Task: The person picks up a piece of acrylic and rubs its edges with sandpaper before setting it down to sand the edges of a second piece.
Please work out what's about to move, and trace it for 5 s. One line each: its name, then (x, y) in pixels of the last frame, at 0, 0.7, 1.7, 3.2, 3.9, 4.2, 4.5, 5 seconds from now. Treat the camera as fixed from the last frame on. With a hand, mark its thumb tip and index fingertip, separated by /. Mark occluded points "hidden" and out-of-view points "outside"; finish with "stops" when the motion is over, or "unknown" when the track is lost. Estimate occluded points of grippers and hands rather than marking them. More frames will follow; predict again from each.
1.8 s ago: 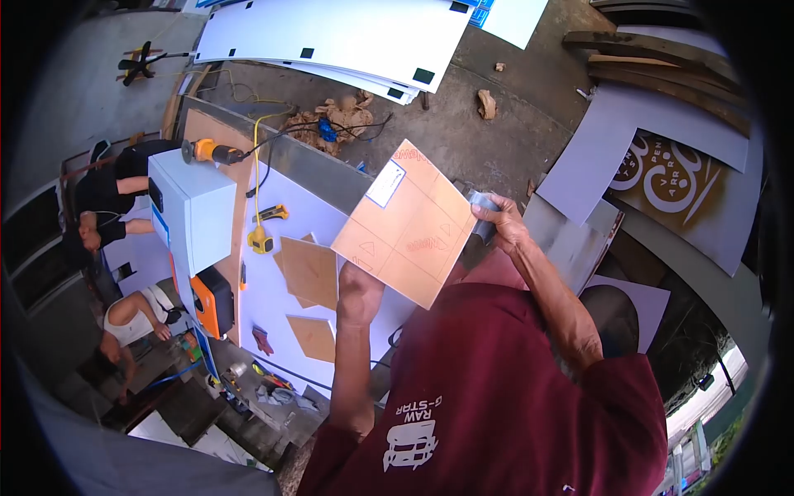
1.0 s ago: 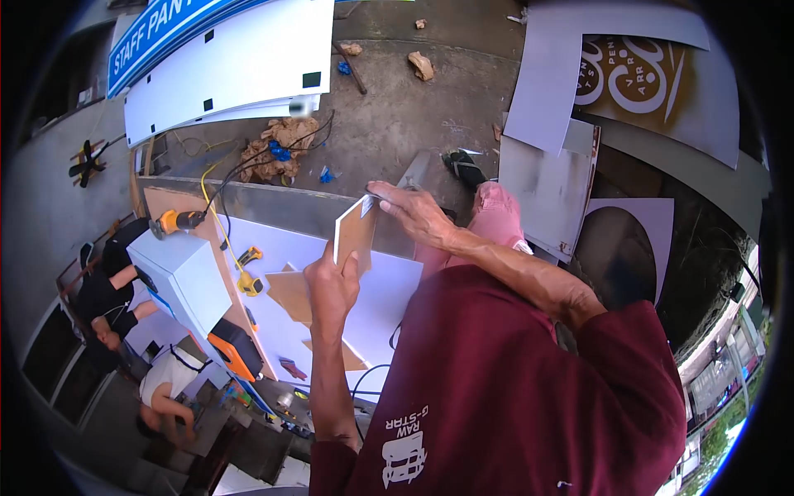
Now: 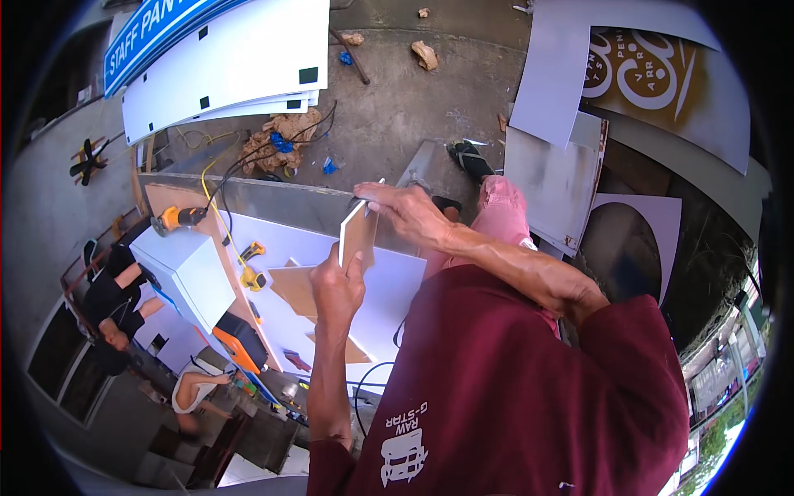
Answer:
folded gray sandpaper: (362, 198) (369, 193) (378, 182) (357, 202) (330, 224) (331, 220) (346, 206) (374, 183)
right hand: (373, 215)/(355, 195) (378, 206)/(363, 185) (383, 192)/(373, 177) (373, 200)/(356, 185) (357, 244)/(334, 213) (359, 235)/(334, 212) (363, 227)/(341, 203) (378, 188)/(368, 175)

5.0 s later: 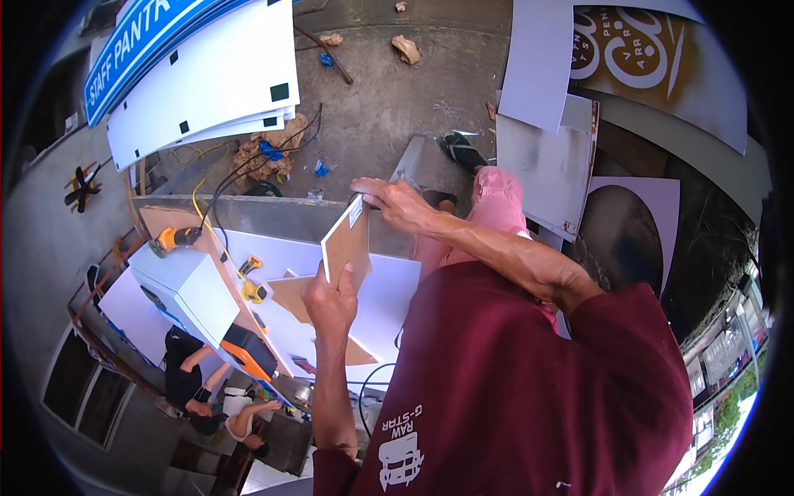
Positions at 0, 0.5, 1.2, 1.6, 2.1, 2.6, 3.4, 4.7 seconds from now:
brown paper-covered acrylic piece with white label: (346, 246) (346, 252) (342, 244) (347, 226) (346, 230) (357, 255) (348, 236) (347, 250)
folded gray sandpaper: (359, 192) (338, 215) (343, 207) (367, 198) (391, 223) (390, 269) (334, 223) (353, 199)
left hand: (347, 260)/(338, 254) (348, 265)/(339, 256) (339, 266)/(330, 253) (328, 265)/(317, 250) (311, 326)/(302, 300) (319, 357)/(316, 343) (335, 272)/(329, 264) (339, 268)/(330, 263)
right hand: (363, 198)/(352, 185) (351, 235)/(335, 210) (352, 217)/(337, 200) (360, 200)/(357, 195) (376, 226)/(374, 227) (376, 274)/(374, 269) (345, 232)/(330, 208) (357, 208)/(343, 198)

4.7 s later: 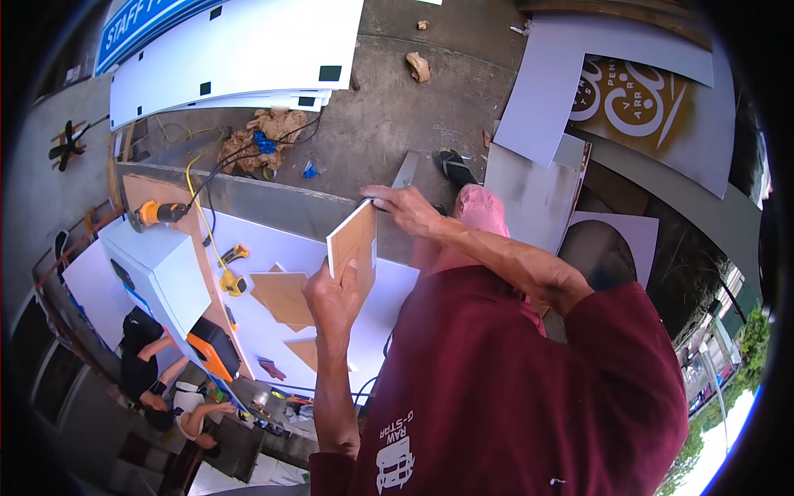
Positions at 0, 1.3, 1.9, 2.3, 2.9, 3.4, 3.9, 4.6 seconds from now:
brown paper-covered acrylic piece with white label: (352, 248) (354, 242) (292, 325) (288, 300) stops
brown paper-covered acrylic piece: (304, 352) (304, 352) (304, 352) (316, 350) (318, 339) (313, 346) (317, 338) (281, 358)
folded gray sandpaper: (370, 197) (390, 197) (487, 166) (473, 194) (359, 287) (322, 351) (316, 350) (308, 347)
left hand: (352, 263)/(342, 256) (351, 271)/(344, 266) (281, 351)/(280, 339) (324, 366)/(329, 374) (327, 353)/(331, 365) (324, 362)/(324, 369) (320, 356)/(327, 358) (279, 379)/(277, 372)
right hand: (373, 206)/(360, 194) (391, 192)/(384, 182) (485, 148)/(476, 154) (472, 183)/(465, 177) (347, 284)/(345, 276) (309, 354)/(315, 348) (308, 354)/(313, 346) (292, 343)/(293, 337)

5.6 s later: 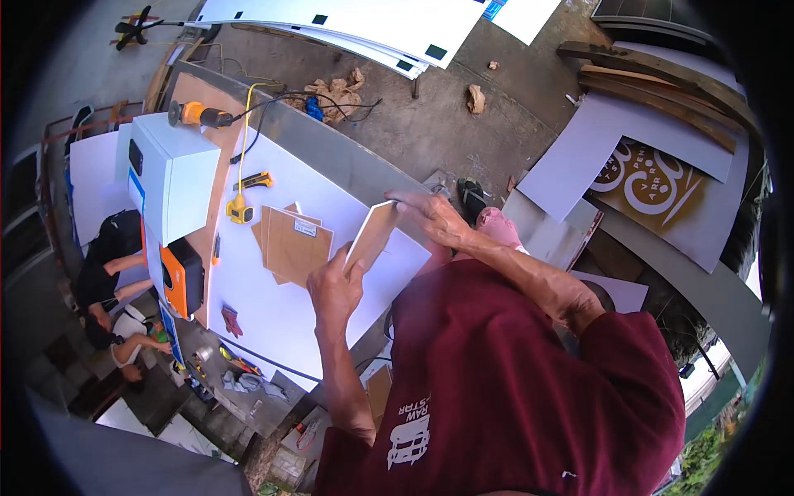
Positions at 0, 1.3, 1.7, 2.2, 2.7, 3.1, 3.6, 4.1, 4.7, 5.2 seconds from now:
brown paper-covered acrylic piece: (371, 238) (396, 203) (400, 196) (402, 201) (401, 198) (399, 204) (399, 198) (395, 207) (399, 201) (400, 195)
folded gray sandpaper: (396, 198) (409, 160) (414, 163) (419, 164) (415, 166) (408, 164) (415, 163) (403, 170) (409, 167) (418, 166)
left hand: (360, 263)/(352, 241) (386, 223)/(380, 222) (388, 217)/(382, 214) stops
right hand: (400, 204)/(388, 193) (428, 178)/(411, 155) (426, 174)/(417, 152) (433, 174)/(425, 152) (426, 172)/(417, 160) (421, 188)/(413, 154) (421, 189)/(416, 154) (421, 189)/(409, 159) (423, 185)/(413, 157) (424, 174)/(417, 157)

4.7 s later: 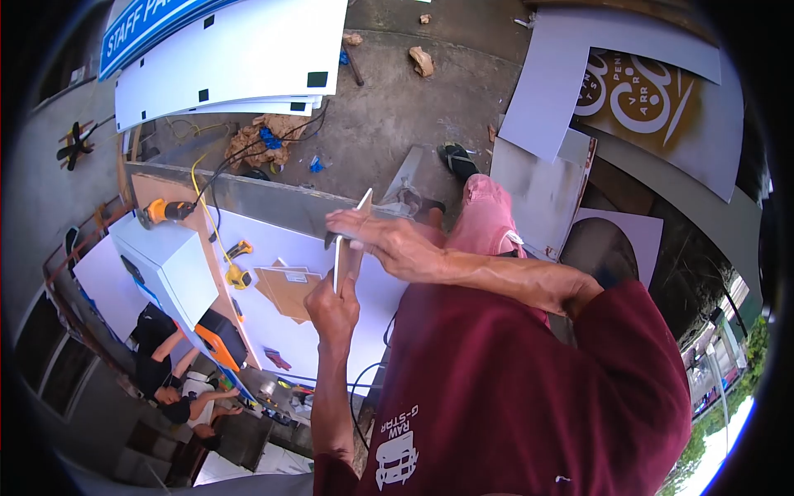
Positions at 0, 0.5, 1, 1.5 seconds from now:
folded gray sandpaper: (333, 236) (360, 199) (372, 187) (358, 197)
right hand: (355, 246)/(332, 224) (369, 204)/(356, 188) (377, 184)/(366, 174) (367, 208)/(355, 190)

